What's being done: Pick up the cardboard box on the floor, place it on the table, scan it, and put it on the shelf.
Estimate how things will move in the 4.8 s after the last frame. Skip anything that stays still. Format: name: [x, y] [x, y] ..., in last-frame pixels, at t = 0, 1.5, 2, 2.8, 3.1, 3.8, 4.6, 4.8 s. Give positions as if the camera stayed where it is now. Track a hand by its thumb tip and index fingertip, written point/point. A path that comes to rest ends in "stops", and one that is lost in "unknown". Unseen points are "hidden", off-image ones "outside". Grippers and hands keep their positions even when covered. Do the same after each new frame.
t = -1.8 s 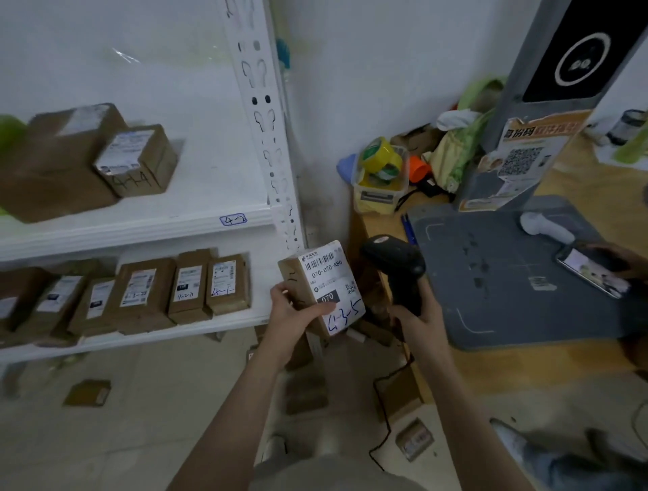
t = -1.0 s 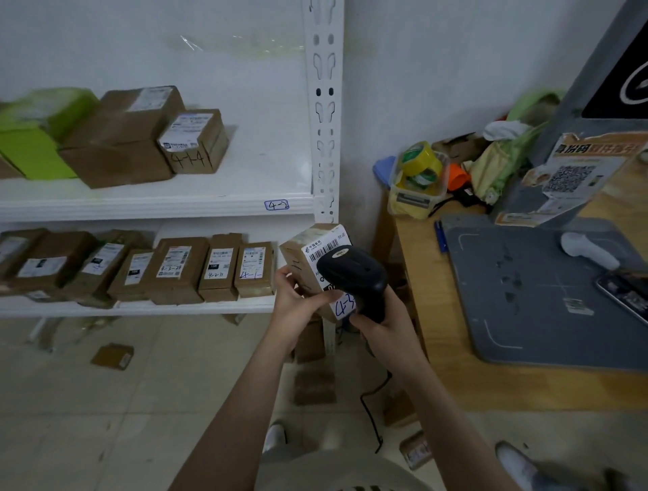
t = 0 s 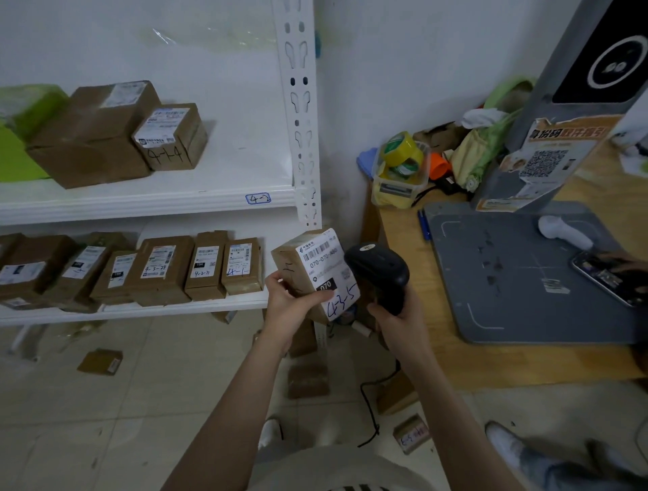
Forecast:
small cardboard box marked 4-3-5: [316, 275] [297, 260] outside hidden hidden hidden hidden hidden
black handheld barcode scanner: [382, 275] [454, 337] hidden hidden hidden hidden hidden hidden
left hand: [330, 294]/[291, 271] [311, 273]/[274, 260] outside unknown
right hand: [370, 303]/[376, 278] [363, 250]/[388, 222] outside unknown

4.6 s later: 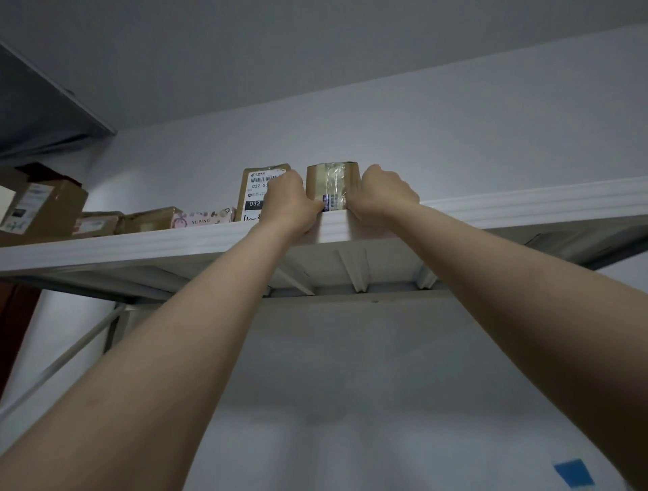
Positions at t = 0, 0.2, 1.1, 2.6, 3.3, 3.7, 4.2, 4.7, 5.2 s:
left hand: [318, 198]/[308, 195] [311, 199]/[311, 208] [288, 445]/[264, 428] unknown
right hand: [353, 191]/[363, 188] [348, 197]/[343, 182] [306, 490]/[286, 431] unknown

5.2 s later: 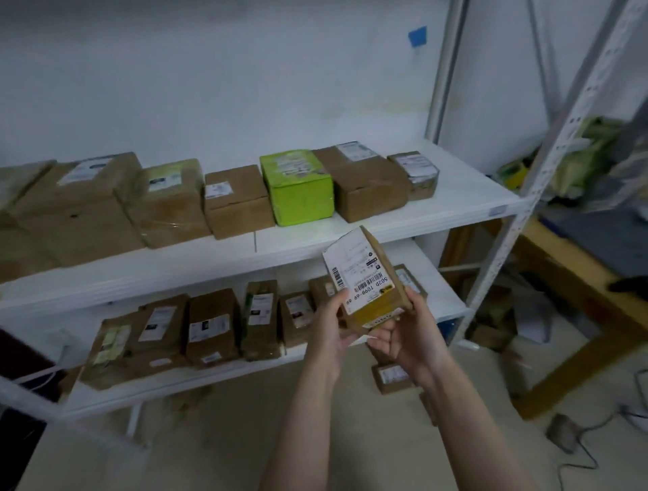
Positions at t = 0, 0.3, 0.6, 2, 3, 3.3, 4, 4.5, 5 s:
cardboard box with yellow tape: [366, 278] [527, 273] [640, 264] [647, 216] [605, 224] [606, 222] [603, 222] [608, 225] [608, 234]
black handheld barcode scanner: [630, 288] [630, 288] [630, 288] [630, 288] [641, 269] [647, 224] [642, 228] [645, 233] [646, 263]
left hand: [348, 290]/[357, 291] [487, 278]/[488, 279] [578, 269]/[577, 271] [624, 207]/[575, 221] [602, 243]/[564, 241] [605, 242]/[564, 237] [610, 248]/[566, 242] [613, 251]/[570, 244] [607, 254]/[566, 248]
right hand: [400, 287]/[363, 302] [550, 291]/[516, 293] outside/[613, 285] [643, 242]/[628, 245] outside/[642, 275] [647, 242]/[647, 222] [631, 246]/[638, 240] [632, 252]/[635, 249] [640, 282]/[638, 276]

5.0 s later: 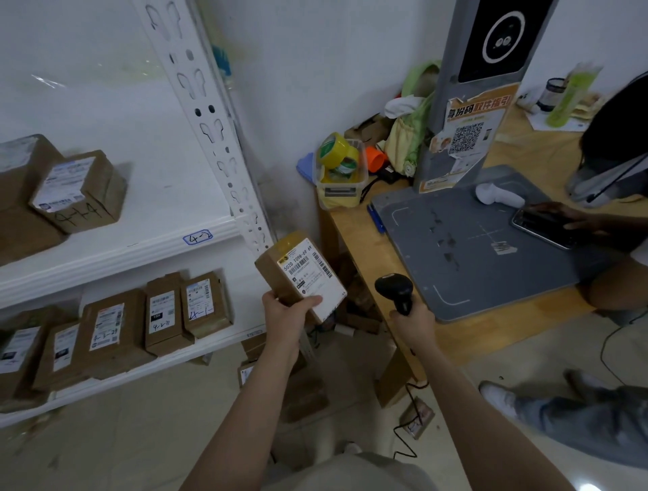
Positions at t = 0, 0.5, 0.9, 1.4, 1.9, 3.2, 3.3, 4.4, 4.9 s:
cardboard box with yellow tape: [301, 277] [308, 278] [311, 274] [202, 233] outside hidden hidden hidden hidden
black handheld barcode scanner: [398, 293] [413, 309] [414, 307] [422, 322] stops
left hand: [318, 299]/[286, 286] [325, 299]/[293, 286] [329, 297]/[297, 283] [221, 257]/[196, 245] outside unknown
right hand: [395, 315]/[397, 305] [415, 327]/[419, 318] [404, 321]/[433, 311] [257, 210]/[273, 187] outside unknown

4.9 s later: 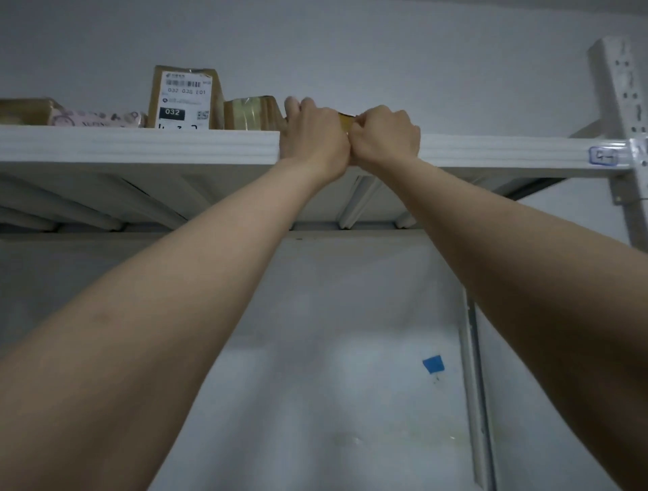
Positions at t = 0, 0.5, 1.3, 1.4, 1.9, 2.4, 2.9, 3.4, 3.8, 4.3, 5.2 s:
left hand: [328, 131]/[320, 129] [455, 386]/[456, 372] unknown
right hand: [363, 125]/[358, 132] [466, 355]/[478, 329] unknown

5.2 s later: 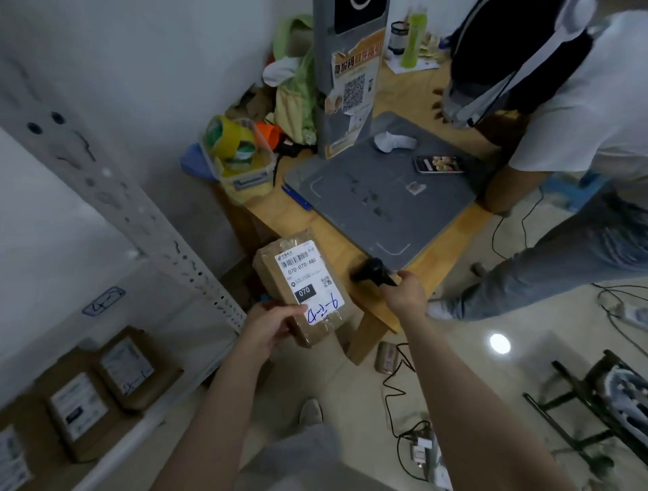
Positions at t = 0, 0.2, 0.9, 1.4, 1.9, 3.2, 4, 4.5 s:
clear-taped cardboard box marked 4-2-6: [303, 288] [286, 228] [330, 393] outside hidden outside [359, 368] [401, 439]
black handheld barcode scanner: [376, 273] [374, 274] [341, 291] [338, 386] [316, 406] [374, 288] [364, 273] [419, 307]
left hand: [308, 311]/[301, 302] [299, 290]/[290, 283] [318, 340]/[297, 327] [322, 417]/[278, 401] [319, 433]/[268, 410] [317, 370]/[291, 360] [303, 347]/[269, 339] [294, 340]/[266, 337]
right hand: [384, 280]/[397, 271] [381, 285]/[384, 281] [337, 319]/[342, 319] [339, 416]/[345, 417] [316, 431]/[324, 430] [379, 309]/[385, 294] [374, 286]/[380, 270] [349, 263]/[358, 244]

